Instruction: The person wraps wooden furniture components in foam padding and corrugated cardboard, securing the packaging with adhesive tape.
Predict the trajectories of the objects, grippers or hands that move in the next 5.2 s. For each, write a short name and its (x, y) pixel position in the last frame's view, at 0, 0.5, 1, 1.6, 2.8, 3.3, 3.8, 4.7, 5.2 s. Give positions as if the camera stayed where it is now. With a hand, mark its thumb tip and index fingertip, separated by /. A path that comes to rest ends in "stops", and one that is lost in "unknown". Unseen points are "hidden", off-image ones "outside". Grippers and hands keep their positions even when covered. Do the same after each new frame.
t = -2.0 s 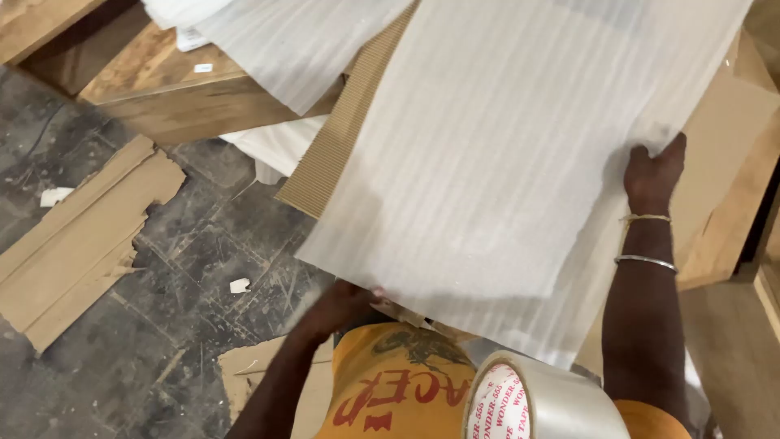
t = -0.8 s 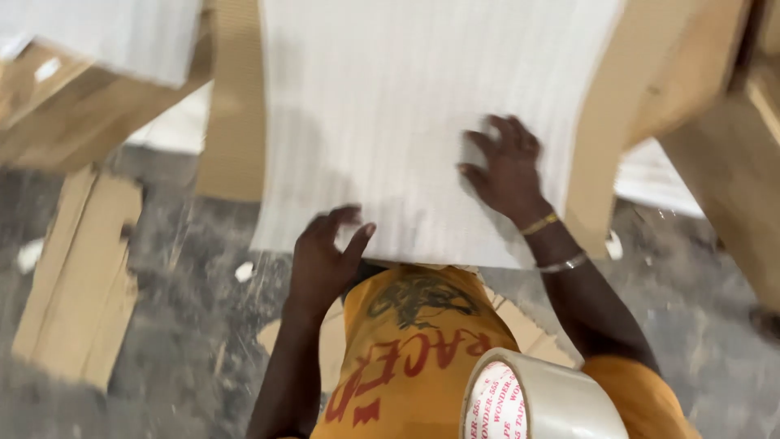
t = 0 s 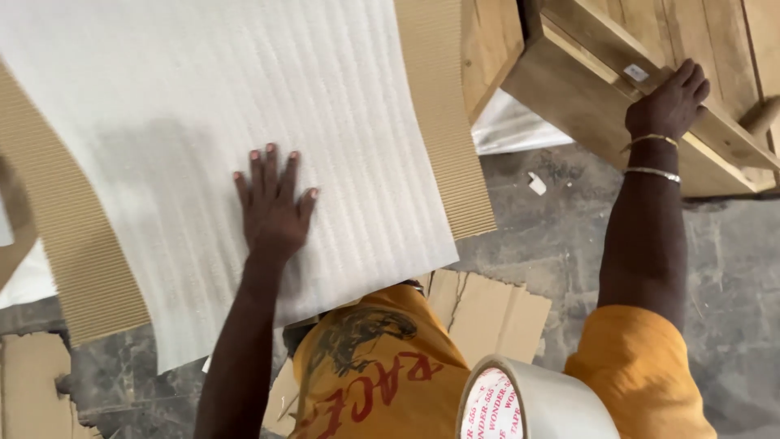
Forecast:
wooden rail with two legs: (652, 83) (618, 44) (325, 113) (220, 228) (258, 202) (261, 221) (262, 210) (245, 170) (257, 165)
left hand: (314, 189)/(293, 154) (322, 191)/(299, 156) (316, 195)/(279, 156) (312, 270)/(268, 227) (297, 270)/(278, 220) (297, 289)/(276, 229) (309, 331)/(316, 298) (292, 336)/(311, 307) (291, 348)/(309, 314)
right hand: (644, 103)/(693, 59) (657, 85)/(648, 59) (432, 152)/(411, 133) (278, 205)/(254, 194) (291, 191)/(280, 176) (265, 207)/(261, 180) (269, 190)/(256, 176) (249, 173)/(241, 157) (263, 169)/(252, 156)

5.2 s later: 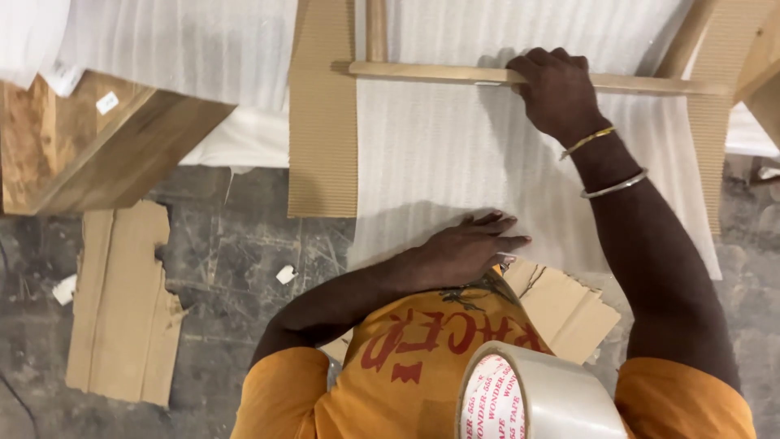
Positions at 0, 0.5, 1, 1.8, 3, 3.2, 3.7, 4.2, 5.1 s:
white foam sheet: (518, 110) (518, 110) (518, 110) (530, 78) outside (510, 25) (517, 46) (526, 59) outside
wooden rail with two legs: (536, 78) (528, 87) (540, 84) (700, 88) hidden hidden hidden hidden hidden
left hand: (510, 264)/(526, 239) (505, 287)/(515, 256) (491, 293)/(518, 268) (405, 28)/(396, 23) (388, 43)/(355, 15) (378, 52)/(354, 29) (415, 127)/(389, 103) (467, 208)/(455, 176) (492, 118)/(470, 95)
right hand: (516, 87)/(513, 71) (512, 92)/(512, 81) (517, 91)/(514, 78) (502, 259)/(507, 248) (615, 62)/(639, 36) (620, 48)/(631, 27) (516, 94)/(525, 73) (525, 135)/(529, 114) (707, 72)/(720, 48)

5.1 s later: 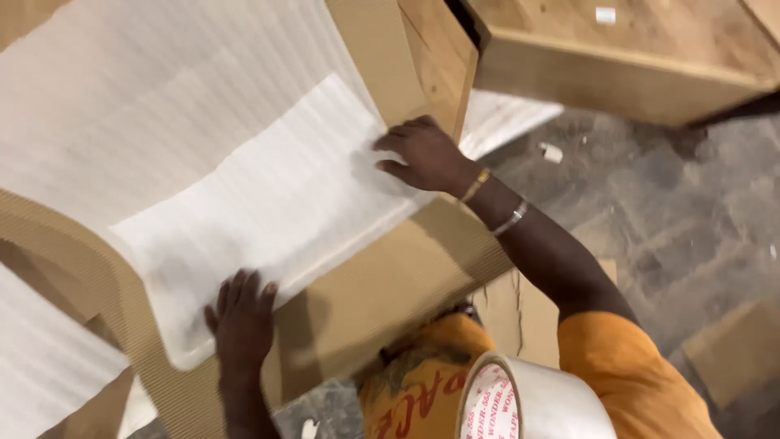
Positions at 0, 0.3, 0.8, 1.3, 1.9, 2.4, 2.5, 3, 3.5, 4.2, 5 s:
wooden rail with two legs: hidden hidden outside outside outside (689, 177) (668, 256) (184, 404) (162, 256) (223, 209) (233, 199)
left hand: (271, 290)/(255, 275) (295, 262)/(260, 251) (304, 253)/(260, 247) (306, 254)/(261, 247) (308, 251)/(263, 246) (292, 258)/(249, 242) (268, 270)/(231, 246) (188, 286)/(172, 262) (84, 309)/(122, 265) (57, 343)/(116, 275) (54, 343)/(115, 302)
right hand: (378, 171)/(376, 149) (439, 36)/(441, 33) outside outside (602, 40)/(598, 57) (573, 197)/(574, 198) (543, 253)/(550, 238) outside (162, 405)/(182, 379) (148, 392)/(183, 355) (343, 137)/(357, 120)

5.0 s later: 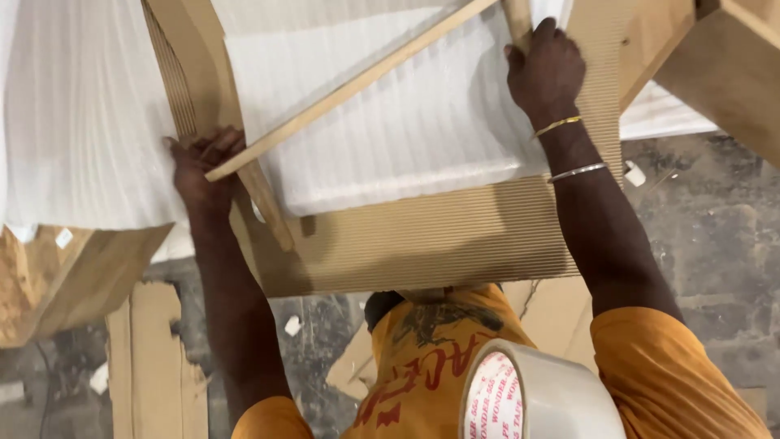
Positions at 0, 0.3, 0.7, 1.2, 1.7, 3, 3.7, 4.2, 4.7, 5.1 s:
white foam sheet: (384, 98) (384, 98) (384, 98) (384, 98) (384, 98) (384, 98) (400, 119) (410, 131) (417, 131) (421, 117)
corrugated cardboard sheet: (390, 128) (390, 128) (390, 128) (390, 128) (390, 128) (390, 128) (390, 128) (390, 128) (407, 148) (411, 132)
wooden rail with two legs: (378, 71) (374, 63) (401, 72) (397, 64) (407, 53) (411, 61) (393, 69) hidden hidden hidden
left hand: (161, 140)/(217, 128) (197, 160)/(203, 150) (224, 135)/(188, 112) (274, 136)/(253, 124) (279, 127)/(264, 119) (300, 145)/(250, 114) (441, 267)/(419, 238) (393, 287)/(388, 262) (369, 265)/(369, 260) (366, 208)/(358, 204)
right hand: (511, 53)/(539, 39) (538, 52)/(563, 45) (554, 122)/(581, 123) (554, 106)/(572, 98) (547, 90)/(574, 59) (540, 89)/(563, 82) unknown

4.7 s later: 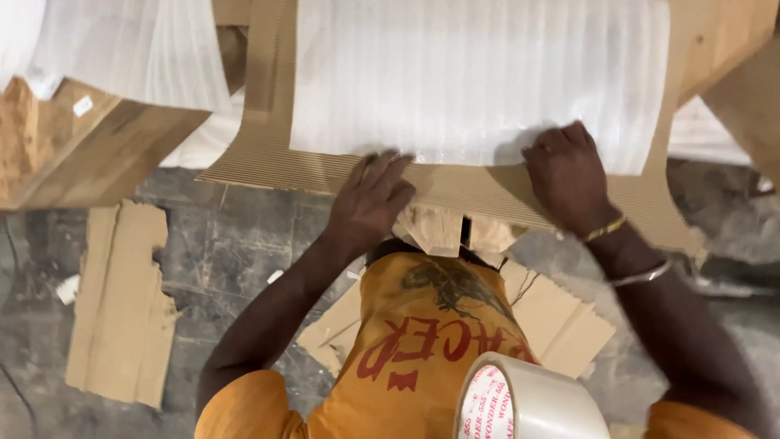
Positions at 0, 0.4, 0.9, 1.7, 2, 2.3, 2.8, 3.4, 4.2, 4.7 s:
white foam sheet: (475, 79) (484, 64) (485, 72) (450, 76) (444, 60) (444, 62) (466, 57) (465, 34) (470, 20) (473, 16)
corrugated cardboard sheet: (463, 91) (471, 75) (471, 82) (476, 59) (476, 59) (466, 62) (465, 41) (460, 17) (464, 23) (464, 28)
left hand: (403, 194)/(404, 189) (416, 133)/(406, 130) (379, 154)/(361, 119) (370, 133)/(356, 115) (372, 131)/(356, 109) (375, 131)/(360, 107) (379, 125)/(363, 108) (393, 101)/(370, 83) (392, 84)/(376, 71) (387, 100)/(361, 76)
right hand: (532, 156)/(532, 152) (520, 117)/(534, 114) (504, 159)/(533, 159) (485, 240)/(494, 204) (487, 252)/(493, 212) (509, 242)/(501, 212) (552, 154)/(549, 139) (526, 91)/(535, 99) (529, 87)/(532, 90) (531, 79)/(530, 80)

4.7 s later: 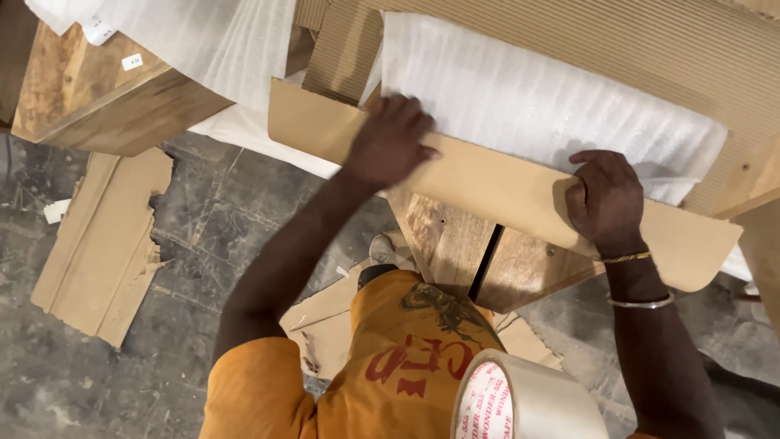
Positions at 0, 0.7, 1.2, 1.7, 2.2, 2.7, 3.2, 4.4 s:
white foam sheet: (542, 104) (554, 115) (549, 114) (553, 108) (538, 105) (527, 106) (533, 105) (512, 99)
corrugated cardboard sheet: (530, 110) (540, 119) (540, 117) (544, 115) (528, 112) (529, 106) (531, 105) (511, 105)
left hand: (439, 156)/(421, 127) (412, 122)/(395, 110) (523, 212)/(529, 172) (524, 244)/(560, 168) (525, 243)/(561, 165) (545, 240)/(553, 160) (548, 237)/(551, 159) (550, 181)/(546, 166)
right hand: (580, 179)/(579, 179) (580, 167)/(585, 173) (574, 168)/(581, 176) (711, 138)/(738, 115) (677, 151)/(686, 138) (670, 149)/(682, 137) (653, 154)/(693, 135) (656, 148)/(674, 131)

